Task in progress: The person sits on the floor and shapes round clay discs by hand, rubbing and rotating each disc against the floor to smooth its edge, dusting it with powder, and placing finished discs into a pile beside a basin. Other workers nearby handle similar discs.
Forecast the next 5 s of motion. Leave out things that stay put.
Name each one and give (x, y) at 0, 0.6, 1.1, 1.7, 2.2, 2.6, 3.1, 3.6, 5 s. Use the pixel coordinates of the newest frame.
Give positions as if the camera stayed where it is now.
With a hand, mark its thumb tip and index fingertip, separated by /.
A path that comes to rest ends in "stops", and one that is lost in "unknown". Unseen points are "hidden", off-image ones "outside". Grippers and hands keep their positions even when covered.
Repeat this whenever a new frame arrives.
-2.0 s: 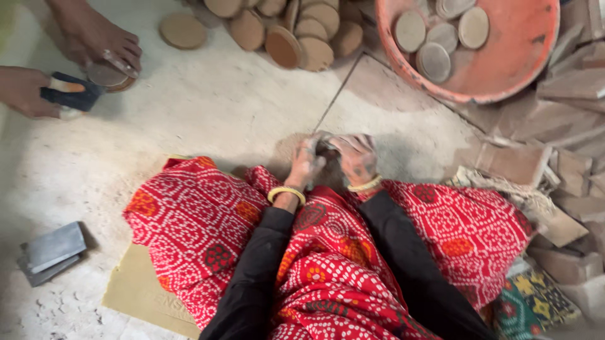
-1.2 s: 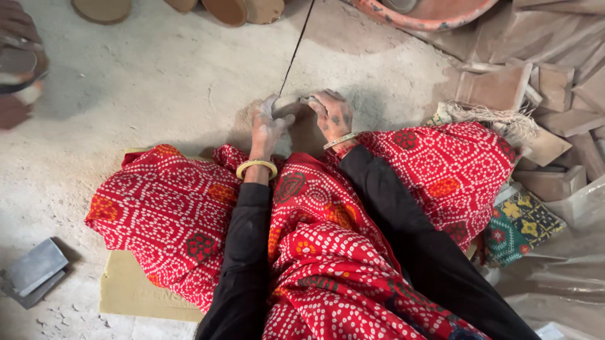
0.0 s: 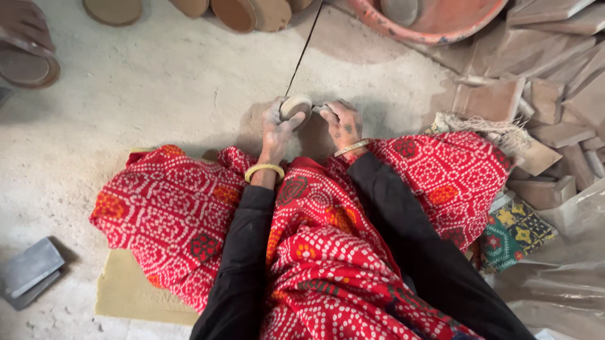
small stack of round clay discs: (297, 110) (303, 106) (303, 106) (296, 109) (294, 105) (294, 104) (303, 100) (300, 103) (295, 110)
left hand: (303, 115)/(298, 101) (308, 113)/(300, 90) (225, 60)/(220, 42) (82, 15)/outside (234, 28)/(222, 27) (284, 117)/(277, 102) (304, 107)/(300, 90) (308, 105)/(305, 92) (292, 120)/(287, 106)
right hand: (322, 108)/(326, 102) (314, 102)/(309, 95) (316, 95)/(312, 87) (305, 99)/(306, 90) (305, 92)/(305, 85) (306, 91)/(309, 83) (311, 89)/(316, 80) (312, 100)/(312, 89) (312, 100)/(304, 92)

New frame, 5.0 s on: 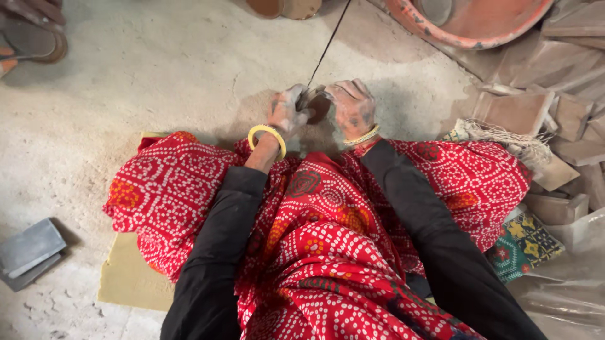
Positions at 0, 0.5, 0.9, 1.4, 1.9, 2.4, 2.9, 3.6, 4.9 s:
left hand: (309, 114)/(305, 100) (302, 114)/(311, 92) (304, 108)/(305, 90) (306, 108)/(309, 90) (314, 105)/(317, 79) (309, 103)/(313, 80) (305, 106)/(308, 86) (305, 106)/(311, 84) (315, 99)/(318, 77)
right hand: (334, 97)/(328, 87) (329, 101)/(325, 95) (337, 97)/(342, 93) (332, 110)/(326, 99) (333, 91)/(327, 84) (329, 89)/(333, 83) (336, 95)/(341, 88) (339, 91)/(338, 85) (330, 86)/(324, 80)

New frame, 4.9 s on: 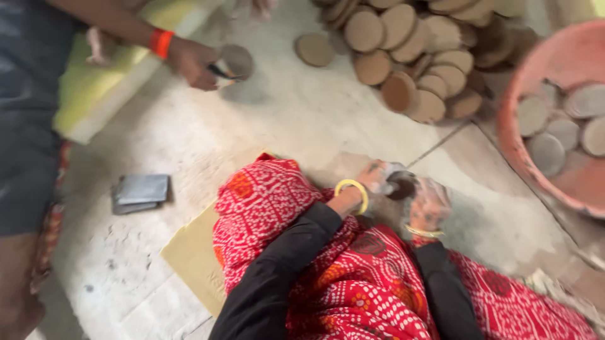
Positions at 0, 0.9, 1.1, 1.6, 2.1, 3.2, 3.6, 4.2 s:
small stack of round clay discs: (400, 185) (382, 187) (386, 189) (386, 189) (394, 187) (393, 184) (390, 185) (395, 182)
left hand: (397, 188)/(407, 172) (372, 193)/(384, 178) (379, 193)/(385, 177) (379, 194)/(385, 179) (384, 191)/(396, 178) (390, 192)/(401, 177) (384, 189)/(395, 180) (388, 193)/(402, 179)
right hand: (419, 185)/(416, 178) (398, 199)/(397, 186) (407, 195)/(408, 185) (403, 192)/(399, 182) (412, 191)/(414, 183) (410, 190)/(407, 177) (397, 195)/(398, 183) (409, 189)/(410, 182)

